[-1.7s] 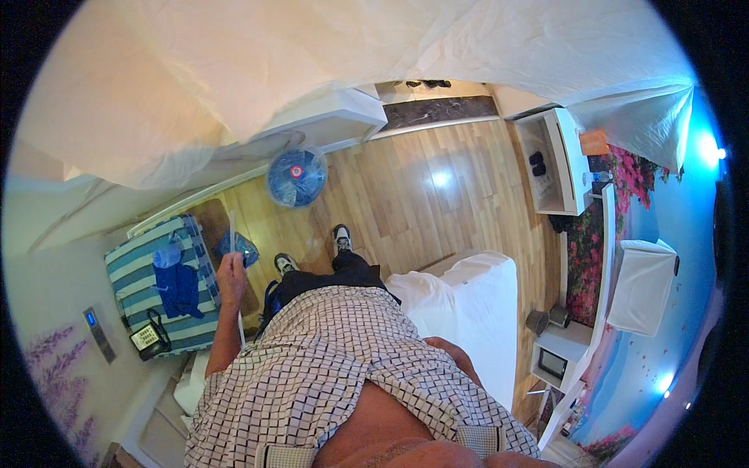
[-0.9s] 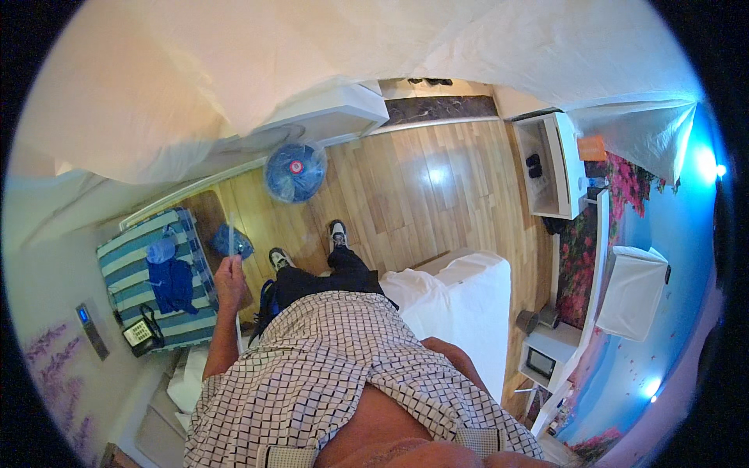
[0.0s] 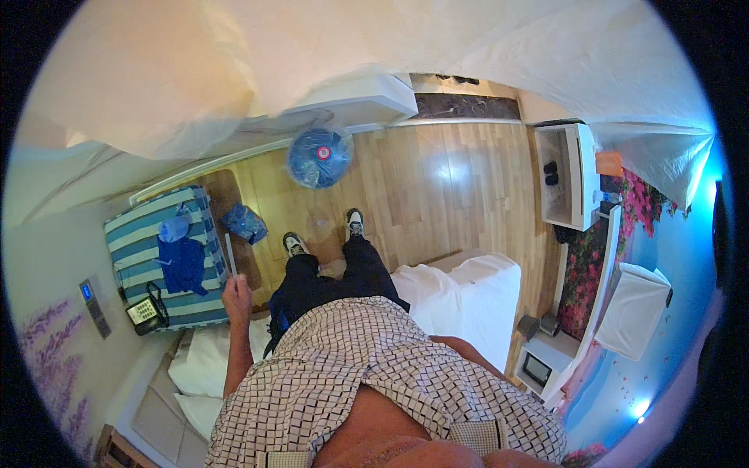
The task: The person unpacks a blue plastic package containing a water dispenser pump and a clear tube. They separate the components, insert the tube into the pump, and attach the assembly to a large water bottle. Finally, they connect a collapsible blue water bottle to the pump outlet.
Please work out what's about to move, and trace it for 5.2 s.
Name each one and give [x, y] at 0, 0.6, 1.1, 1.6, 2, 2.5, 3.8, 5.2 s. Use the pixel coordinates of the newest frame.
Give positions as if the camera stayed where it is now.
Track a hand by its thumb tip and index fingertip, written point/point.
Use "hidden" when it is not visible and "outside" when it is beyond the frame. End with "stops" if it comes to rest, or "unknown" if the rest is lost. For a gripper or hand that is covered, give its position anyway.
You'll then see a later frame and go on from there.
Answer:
clear plastic tube: [234, 271] [231, 286] [227, 295] [222, 274] [224, 270] [232, 248] [226, 259] [278, 221]
left hand: [241, 276]/[243, 284] [240, 291]/[245, 294] [234, 295]/[241, 305] [230, 277]/[237, 284] [229, 253]/[235, 260] [240, 237]/[243, 244] [233, 252]/[237, 260] [288, 226]/[291, 223]
right hand: [424, 360]/[420, 353] [428, 360]/[423, 355] [427, 357]/[421, 350] [423, 340]/[413, 336] [406, 346]/[399, 340] [411, 347]/[410, 345] [408, 357]/[400, 349] [406, 213]/[399, 208]

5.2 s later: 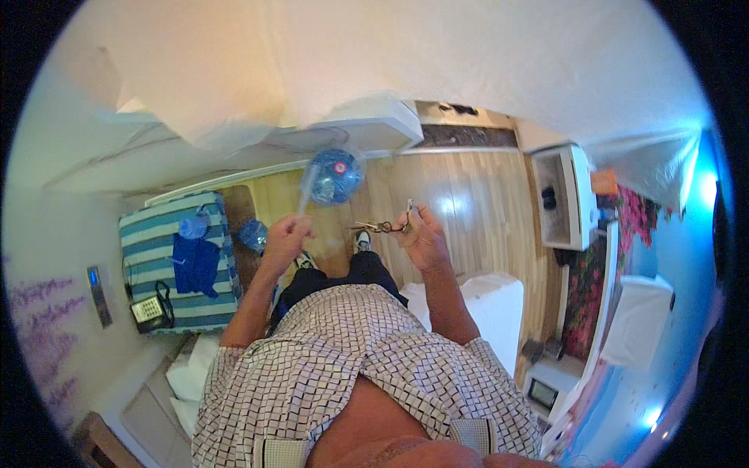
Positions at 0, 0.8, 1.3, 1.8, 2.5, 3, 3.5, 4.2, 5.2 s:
clear plastic tube: [298, 219] [309, 208] [300, 235] [280, 242] [308, 230] [317, 226] [309, 258] [312, 284] [310, 295]
bunch of keys with small knife: [389, 226] [345, 191] [331, 207] [299, 223] [318, 208] [328, 209] [358, 174] stops
left hand: [307, 223]/[310, 223] [321, 195]/[321, 189] [316, 219]/[316, 210] [295, 233]/[286, 225] [322, 216]/[317, 216] [327, 212]/[323, 207] [313, 248]/[312, 250] [313, 270]/[317, 270] [308, 281]/[316, 282]
right hand: [413, 212]/[407, 209] [365, 174]/[358, 173] [343, 182]/[337, 184] [302, 220]/[295, 217] [321, 200]/[317, 205] [334, 210]/[332, 214] [358, 175]/[364, 173] stops

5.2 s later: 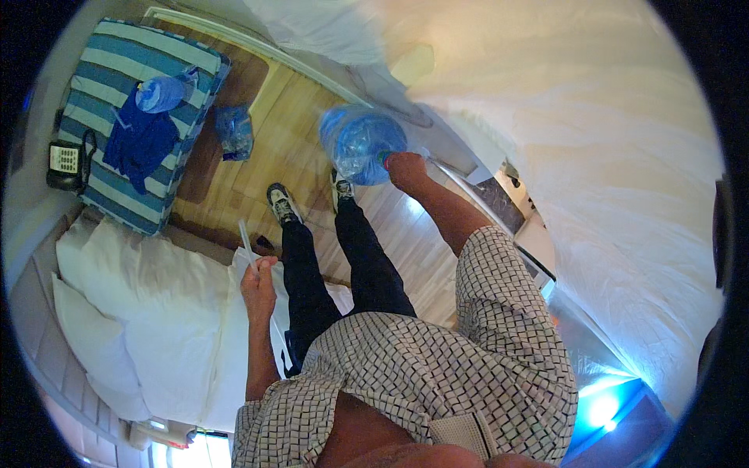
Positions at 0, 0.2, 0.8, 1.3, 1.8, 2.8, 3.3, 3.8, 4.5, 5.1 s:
clear plastic tube: [256, 276] [257, 273] [317, 208] [352, 175] [354, 170] [351, 171] [354, 173] [356, 172] [362, 181] [351, 156]
bunch of keys with small knife: [397, 165] [398, 166] [393, 181] [379, 180] [371, 178] [385, 171] [383, 173] [381, 175] [390, 193] [379, 216]
left hand: [264, 261]/[271, 261] [264, 262]/[272, 262] [330, 201]/[329, 197] [368, 167]/[368, 158] [369, 167]/[370, 157] [365, 170]/[364, 161] [370, 170]/[368, 162] [374, 171]/[374, 162] [383, 174]/[371, 159] [358, 159]/[343, 145]
right hand: [394, 168]/[398, 169] [399, 169]/[401, 169] [390, 172]/[392, 183] [381, 177]/[376, 189] [374, 179]/[368, 187] [391, 178]/[393, 174] [393, 165]/[395, 165] [383, 182]/[390, 184] [398, 193]/[396, 194] [384, 218]/[381, 222]

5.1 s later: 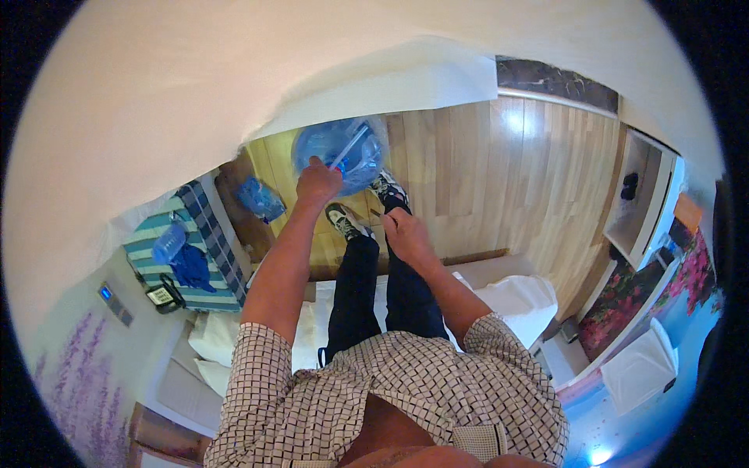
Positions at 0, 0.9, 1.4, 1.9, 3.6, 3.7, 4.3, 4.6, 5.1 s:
clear plastic tube: [328, 171] [289, 198] [296, 182] [295, 197] [276, 184] [265, 183] [297, 181] [302, 178] [303, 173]
bunch of keys with small knife: [382, 216] [386, 218] [365, 227] [358, 219] [357, 208] [357, 207] [329, 185] stops
left hand: [334, 170]/[315, 166] [318, 184]/[316, 179] [310, 188]/[321, 181] [317, 192]/[312, 185] [294, 179]/[287, 179] [290, 175]/[283, 176] [309, 180]/[312, 166] stops
right hand: [385, 217]/[390, 220] [391, 221]/[397, 225] [367, 228]/[373, 231] [361, 218]/[364, 223] [361, 214]/[364, 217] [359, 212]/[362, 216] [330, 188]/[337, 197] [331, 186]/[335, 192] [330, 183]/[337, 184]

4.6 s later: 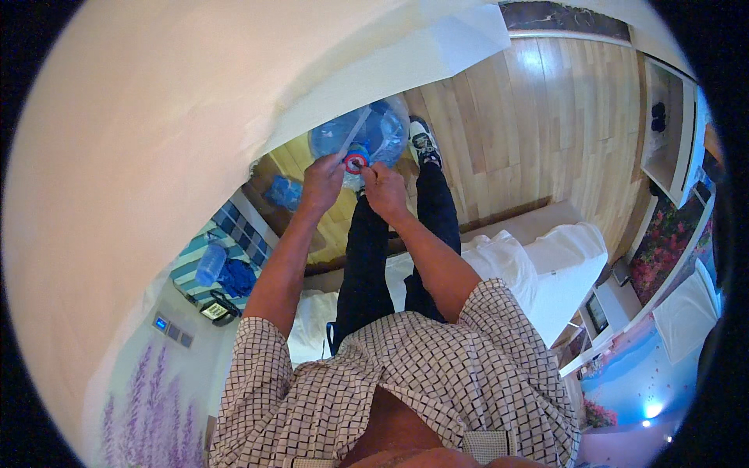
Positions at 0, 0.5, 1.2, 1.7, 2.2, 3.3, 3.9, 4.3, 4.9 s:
bunch of keys with small knife: [363, 167] [360, 165] [357, 173] [359, 169] [358, 167] hidden [363, 131] [383, 158] [377, 162]
right hand: [363, 170]/[368, 175] [362, 168]/[369, 167] [359, 178]/[361, 191] [362, 173]/[368, 177] [362, 170]/[365, 176] [351, 158]/[357, 150] [358, 135]/[367, 138] [391, 150]/[397, 155] [380, 159]/[386, 157]

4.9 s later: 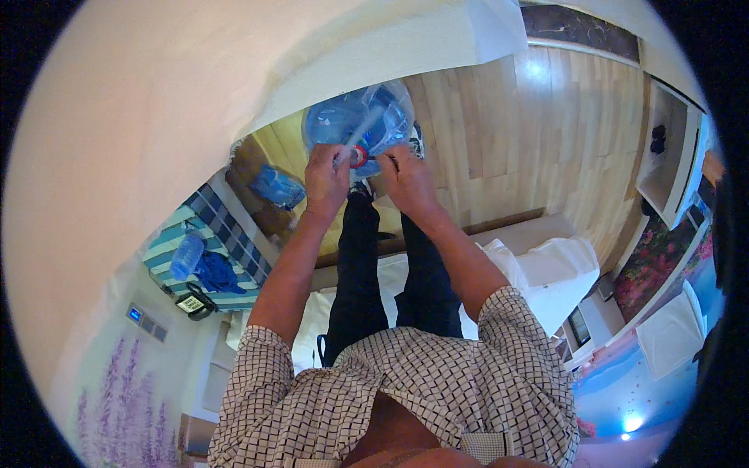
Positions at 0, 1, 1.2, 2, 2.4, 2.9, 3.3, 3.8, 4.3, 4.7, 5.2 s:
clear plastic tube: [335, 165] [360, 171] [365, 178] [324, 237] [325, 258] [346, 253] [329, 234] [346, 230] [348, 195] [352, 201] [361, 187]
bunch of keys with small knife: [377, 159] hidden hidden [367, 156] [401, 174] [405, 183] [383, 178] [383, 184] [391, 183] [400, 200] [400, 210]
left hand: [347, 156]/[342, 149] [381, 171]/[373, 156] [369, 179]/[363, 171] [330, 220]/[337, 218] [336, 204]/[344, 204] [348, 176]/[352, 186] [345, 160]/[347, 168] [352, 178]/[356, 191] [348, 156]/[351, 169] [349, 178]/[358, 187] [350, 194]/[349, 185]
right hand: [381, 157]/[387, 154] [366, 169]/[373, 157] [374, 162]/[383, 158] [367, 157]/[377, 159] [403, 178]/[411, 183] [405, 184]/[412, 192] [389, 181]/[396, 187] [392, 185]/[396, 191] [397, 185]/[402, 187] [407, 193]/[401, 187] [387, 217]/[383, 189]

